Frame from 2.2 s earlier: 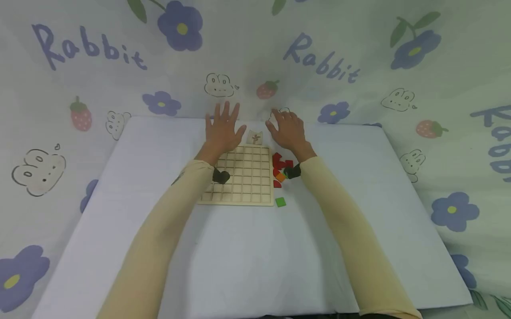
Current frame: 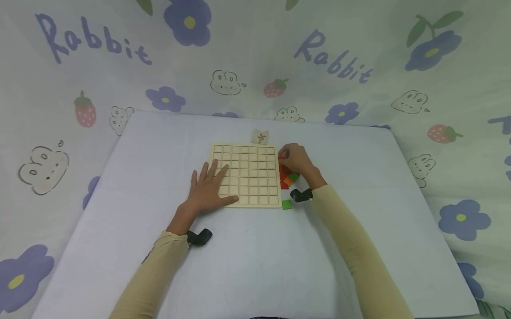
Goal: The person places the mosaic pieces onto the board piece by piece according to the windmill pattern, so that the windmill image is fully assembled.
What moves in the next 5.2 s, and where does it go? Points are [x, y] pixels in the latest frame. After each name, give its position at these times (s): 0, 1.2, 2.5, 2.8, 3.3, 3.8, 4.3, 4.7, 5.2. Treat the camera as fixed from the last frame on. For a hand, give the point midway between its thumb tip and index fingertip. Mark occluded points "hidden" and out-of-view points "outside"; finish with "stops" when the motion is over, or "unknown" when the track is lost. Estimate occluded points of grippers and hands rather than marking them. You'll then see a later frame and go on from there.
red quarter-circle mosaic piece: [282, 157] [244, 157] stops
red quarter-circle mosaic piece: hidden hidden hidden [282, 168] [282, 168] [282, 168] [282, 168] [281, 167] [267, 162]
red quarter-circle mosaic piece: hidden [296, 166] [294, 166] [301, 179] stops
right hand: [275, 158] [238, 155] [286, 163] [294, 167] [290, 163] [281, 168] [286, 175] [277, 164] [262, 164]

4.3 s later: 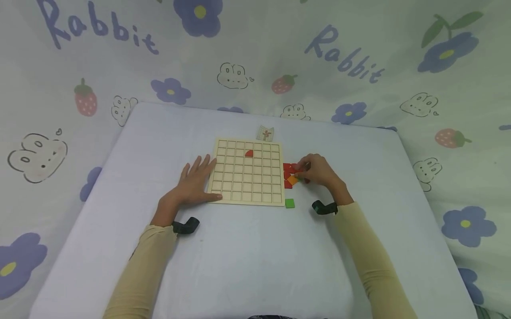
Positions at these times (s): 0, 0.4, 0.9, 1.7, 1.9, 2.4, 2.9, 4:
red quarter-circle mosaic piece: [287, 167] [287, 165] [273, 160] [252, 161] stops
right hand: [291, 173] [282, 162] [268, 161] [246, 163] [242, 166] [243, 166] [244, 163] [243, 162]

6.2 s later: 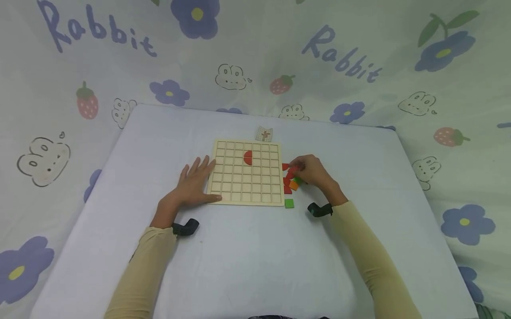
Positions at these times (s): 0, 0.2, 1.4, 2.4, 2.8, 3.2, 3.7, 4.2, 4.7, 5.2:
red quarter-circle mosaic piece: [293, 169] [292, 167] [256, 160] stops
red quarter-circle mosaic piece: [285, 167] [285, 167] hidden hidden [284, 165] [286, 165] [286, 154] [272, 158] [265, 162] [265, 162]
right hand: [287, 171] [283, 169] [252, 157] [271, 157] [280, 162] [281, 165] [280, 155] [267, 158] [259, 161] [262, 161]

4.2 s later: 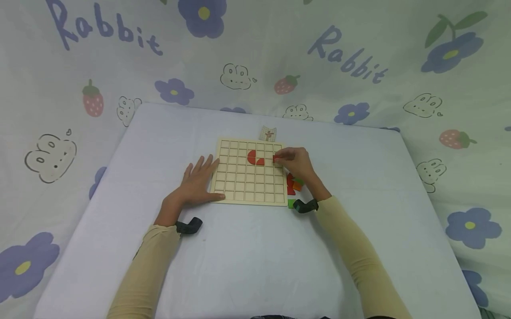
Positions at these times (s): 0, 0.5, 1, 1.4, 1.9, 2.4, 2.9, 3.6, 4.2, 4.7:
red quarter-circle mosaic piece: [290, 178] hidden hidden hidden [292, 179] [292, 178] [285, 167] [271, 162] [261, 164] [259, 168]
right hand: [270, 158] [262, 161] [266, 161] [279, 167] [286, 179] [287, 178] [280, 168] [265, 161] [257, 164] [253, 166]

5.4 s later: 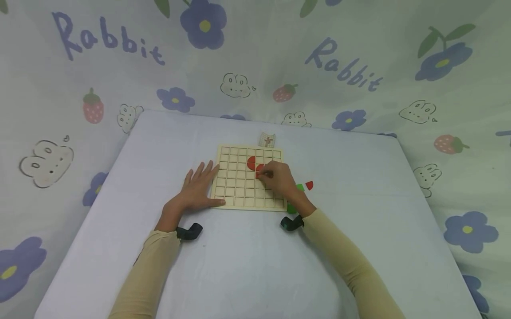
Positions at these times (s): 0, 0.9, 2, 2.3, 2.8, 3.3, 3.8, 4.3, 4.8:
red quarter-circle mosaic piece: [310, 185] hidden [305, 175] [288, 174] [262, 179] [260, 182] stops
right hand: [254, 176] [290, 182] [296, 178] [281, 176] [258, 178] [255, 183] [254, 187] [258, 185] [278, 186]

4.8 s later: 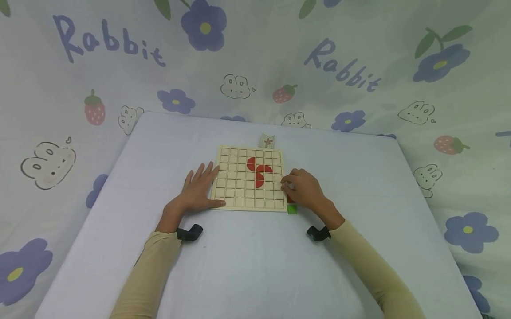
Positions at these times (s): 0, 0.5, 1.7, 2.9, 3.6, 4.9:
red quarter-circle mosaic piece: hidden [292, 195] [279, 177] [250, 172] stops
right hand: [278, 186] [284, 198] [275, 179] [247, 170] [243, 176] [282, 182]

